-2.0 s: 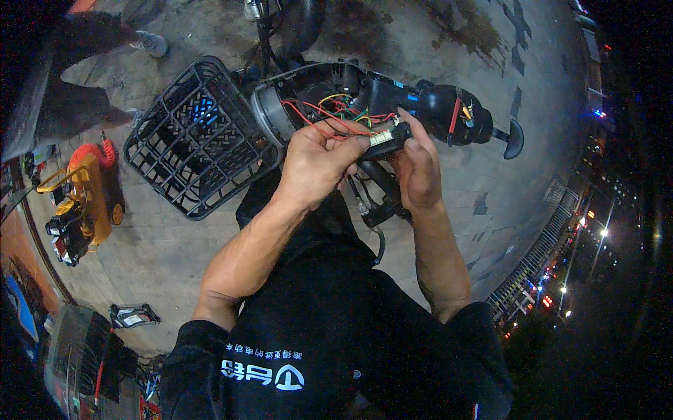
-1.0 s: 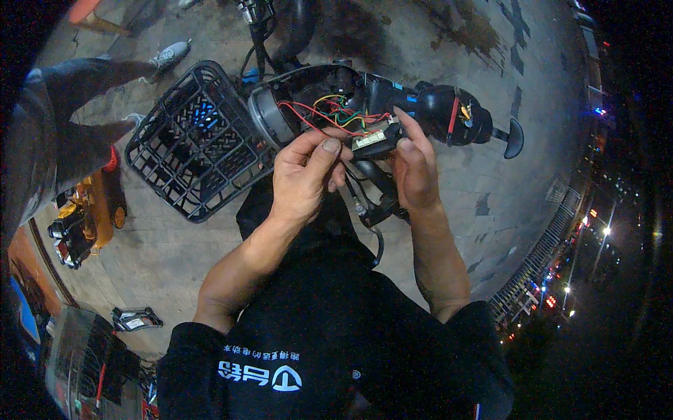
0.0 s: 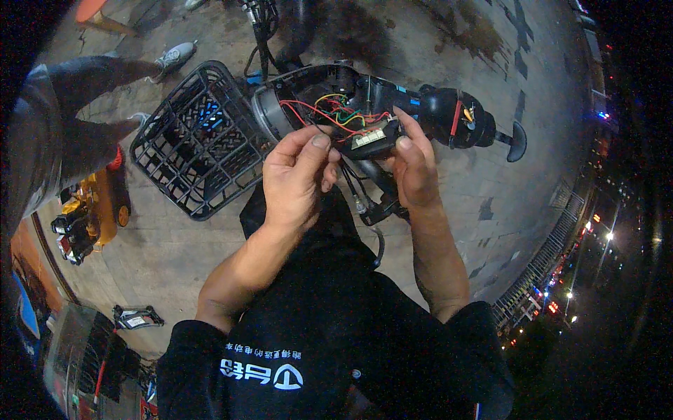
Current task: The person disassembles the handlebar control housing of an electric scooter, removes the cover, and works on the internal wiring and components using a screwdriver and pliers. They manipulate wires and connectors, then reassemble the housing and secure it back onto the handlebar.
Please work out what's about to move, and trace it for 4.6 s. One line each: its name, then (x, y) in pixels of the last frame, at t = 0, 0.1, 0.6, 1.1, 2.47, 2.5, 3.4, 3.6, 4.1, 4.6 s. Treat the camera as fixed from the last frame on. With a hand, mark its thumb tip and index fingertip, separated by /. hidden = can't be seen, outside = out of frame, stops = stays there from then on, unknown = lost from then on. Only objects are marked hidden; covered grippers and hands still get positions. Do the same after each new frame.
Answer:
left hand: (320, 138)/(326, 130) (320, 140)/(326, 133) (320, 149)/(323, 144) (295, 140)/(298, 138) (244, 215)/(244, 209) (243, 228)/(244, 225) (214, 303)/(217, 303) (182, 304)/(186, 304) (144, 294)/(147, 294) (77, 224)/(81, 229)
right hand: (403, 137)/(388, 108) (402, 137)/(387, 108) (397, 137)/(385, 108) (395, 131)/(395, 104) (370, 188)/(373, 189) (368, 190)/(371, 192) (218, 254)/(220, 244) (206, 241)/(211, 231) (136, 234)/(142, 228) (122, 182)/(131, 177)

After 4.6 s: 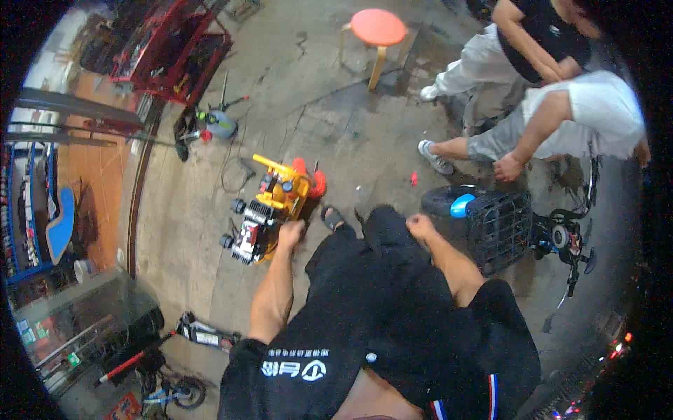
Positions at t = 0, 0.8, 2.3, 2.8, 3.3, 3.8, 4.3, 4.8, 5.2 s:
red-handled scissors: hidden hidden outside outside outside outside (170, 7) stops
left hand: (304, 222)/(304, 229) (272, 150)/(271, 151) (226, 62)/(231, 66) (234, 49)/(237, 49) (221, 51)/(224, 54) (229, 48)/(233, 51) (211, 51)/(215, 57) (227, 43)/(231, 46) (227, 45)/(232, 51)
right hand: (405, 219)/(408, 219) (347, 60)/(351, 62) (178, 21)/(177, 19) (161, 24)/(161, 25) (162, 24)/(163, 25) (178, 9)/(178, 10) (185, 9)/(183, 11) (155, 35)/(153, 37) (158, 45)/(152, 45)

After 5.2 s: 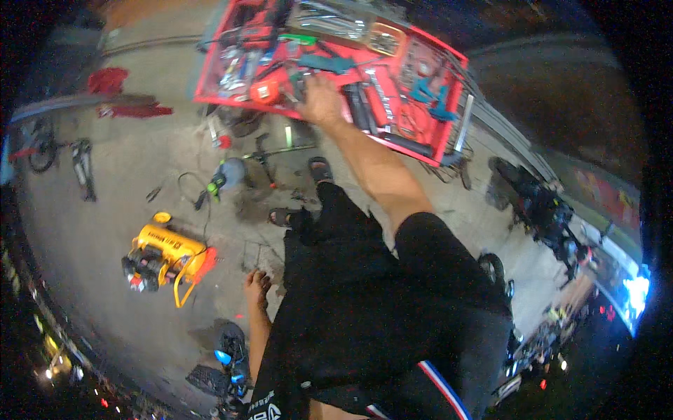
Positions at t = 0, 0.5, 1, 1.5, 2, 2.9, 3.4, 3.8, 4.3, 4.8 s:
left hand: (259, 271)/(257, 267) (246, 260)/(247, 256) (265, 264)/(266, 262) (284, 262)/(285, 259) (289, 256)/(293, 256) (281, 239)/(284, 240) (291, 241)/(294, 242) (297, 250)/(299, 250) stops
right hand: (299, 105)/(309, 80) (304, 97)/(314, 81) (318, 105)/(323, 88) (310, 158)/(308, 150) (339, 131)/(344, 126) (346, 170)/(344, 164) (350, 121)/(353, 115) unknown

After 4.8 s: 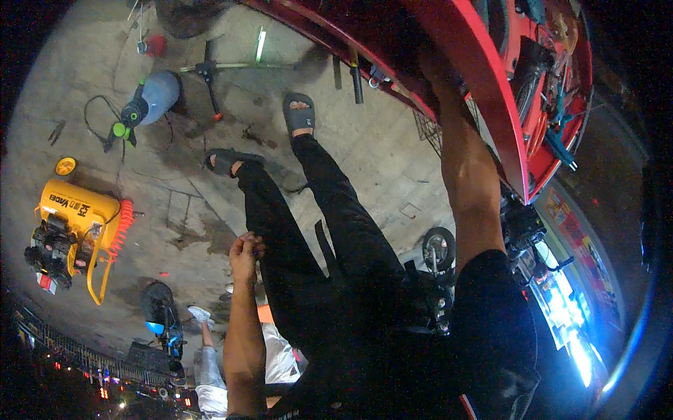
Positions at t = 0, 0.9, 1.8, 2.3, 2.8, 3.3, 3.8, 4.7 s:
red-handled scissors: (536, 131) (536, 131) (506, 103) (569, 172) (188, 392) (174, 384) (133, 376) (95, 370)
black wire stripper pliers: hidden (385, 253) (542, 120) (589, 192) outside (168, 417) (115, 392) (90, 381)
left hand: (251, 237)/(253, 233) (310, 218)/(300, 189) (230, 283)/(220, 262) (230, 311)/(224, 296) (181, 401)/(167, 387) (167, 387)/(162, 381) (127, 377)/(124, 373) (90, 369)/(89, 366)

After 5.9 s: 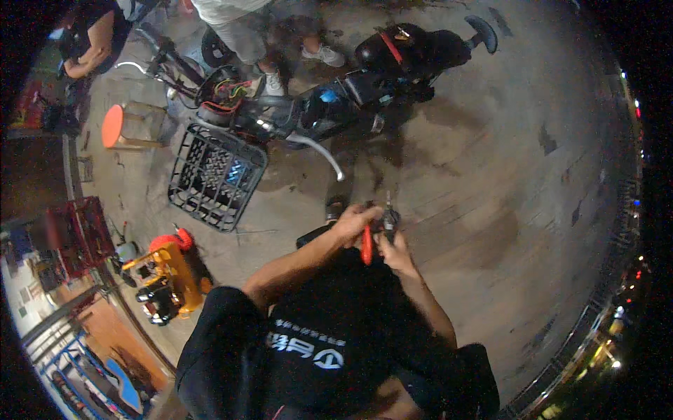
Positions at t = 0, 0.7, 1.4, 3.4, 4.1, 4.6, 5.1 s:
red-handled scissors: (367, 241) (377, 199) (376, 219) (231, 90) (235, 88) (238, 84) (235, 94)
black wire stripper pliers: (390, 223) (431, 37) (428, 34) hidden hidden hidden hidden
left hand: (379, 207)/(380, 211) (361, 172)/(363, 172) (349, 205)/(351, 199) (232, 107)/(236, 102) (238, 106)/(237, 105) (239, 110)/(235, 108) (232, 110)/(235, 107)
right hand: (376, 236)/(375, 233) (421, 55)/(432, 43) (404, 189)/(391, 187) (227, 102)/(223, 86) (229, 100)/(223, 85) (231, 97)/(225, 84) (228, 105)/(224, 93)

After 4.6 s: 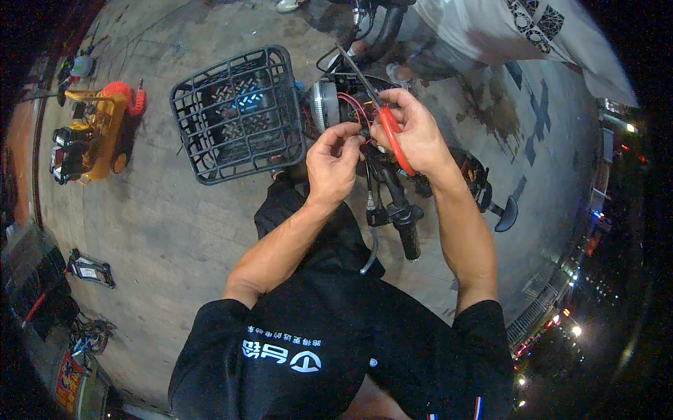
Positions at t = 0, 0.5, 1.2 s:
right hand: (373, 129)/(376, 100) (362, 132)/(368, 107) (378, 111)/(386, 87)

